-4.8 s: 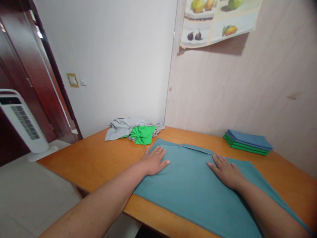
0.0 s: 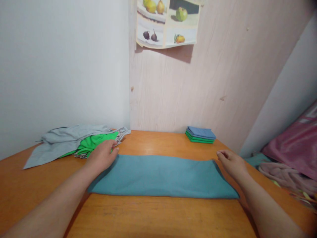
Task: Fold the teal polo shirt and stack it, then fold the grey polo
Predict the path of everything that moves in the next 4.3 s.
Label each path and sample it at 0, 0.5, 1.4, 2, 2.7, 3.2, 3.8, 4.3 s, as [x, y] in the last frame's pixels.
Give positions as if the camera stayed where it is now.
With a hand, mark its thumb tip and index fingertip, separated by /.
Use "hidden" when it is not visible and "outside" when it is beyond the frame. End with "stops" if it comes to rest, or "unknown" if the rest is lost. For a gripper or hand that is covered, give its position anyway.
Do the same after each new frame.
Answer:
left hand: [119, 149]/[119, 145] [138, 168]/[136, 157] [170, 173]/[167, 161] [170, 174]/[167, 161] unknown
right hand: [218, 153]/[216, 155] [196, 166]/[199, 159] [196, 166]/[197, 159] [181, 162]/[182, 152] [168, 171]/[170, 160] [192, 169]/[197, 161] [200, 168]/[204, 161] [171, 164]/[175, 156]

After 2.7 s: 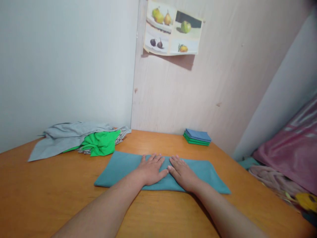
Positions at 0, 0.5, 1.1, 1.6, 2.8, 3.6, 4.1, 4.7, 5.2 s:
right hand: [168, 168]/[169, 160] [189, 168]/[194, 161] [196, 168]/[200, 161] [170, 163]/[173, 156] [158, 167]/[163, 159] unknown

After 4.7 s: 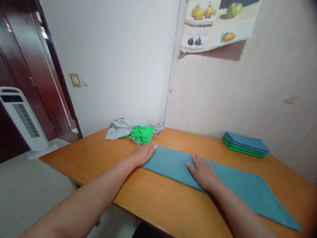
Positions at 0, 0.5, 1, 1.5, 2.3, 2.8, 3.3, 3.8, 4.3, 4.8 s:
left hand: [157, 148]/[156, 146] [172, 153]/[173, 151] [187, 164]/[185, 155] [190, 168]/[184, 153] [190, 168]/[185, 153] unknown
right hand: [187, 165]/[194, 158] [187, 165]/[193, 158] [188, 164]/[192, 157] [200, 163]/[211, 158] [236, 171]/[242, 172] [217, 169]/[223, 160] [202, 177]/[206, 165] [189, 166]/[193, 158] [188, 166]/[192, 159] unknown

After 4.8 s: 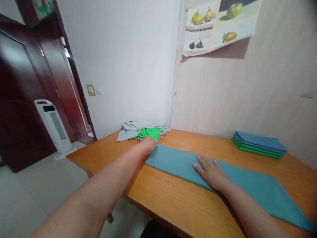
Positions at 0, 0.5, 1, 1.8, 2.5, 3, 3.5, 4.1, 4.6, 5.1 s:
teal polo shirt: [213, 176] [214, 175] [216, 175] [233, 182] [233, 183] [229, 181] stops
left hand: [158, 144]/[155, 145] [161, 155]/[156, 152] [165, 149]/[163, 147] [194, 163]/[193, 161] [189, 152]/[191, 155] [197, 164]/[195, 156] [195, 158]/[196, 157] [192, 159]/[194, 154] [199, 168]/[201, 161] unknown

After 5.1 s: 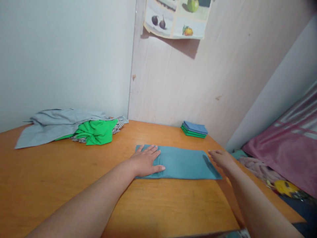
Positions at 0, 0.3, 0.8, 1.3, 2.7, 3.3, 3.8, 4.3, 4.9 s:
teal polo shirt: [176, 163] [175, 162] [178, 163] [171, 163] [165, 161] [163, 159] [161, 161] [161, 160] [147, 155]

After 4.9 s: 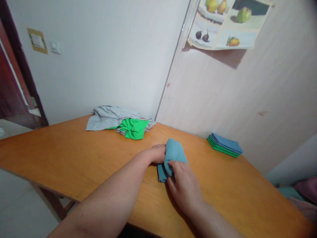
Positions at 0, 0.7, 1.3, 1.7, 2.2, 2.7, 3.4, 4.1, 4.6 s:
teal polo shirt: [173, 157] [171, 159] [181, 165] [178, 162] [181, 166] [177, 165] [176, 162] [181, 168] [181, 167]
left hand: [173, 163]/[173, 157] [164, 157]/[167, 152] [161, 158]/[162, 158] [167, 161]/[161, 160] [173, 157]/[171, 148] unknown
right hand: [174, 176]/[169, 167] [162, 179]/[164, 173] [184, 185]/[187, 183] [174, 164]/[178, 163] [187, 159]/[187, 163] [182, 168]/[179, 164] [176, 171]/[172, 165] [206, 158]/[205, 162] [205, 169]/[207, 173]

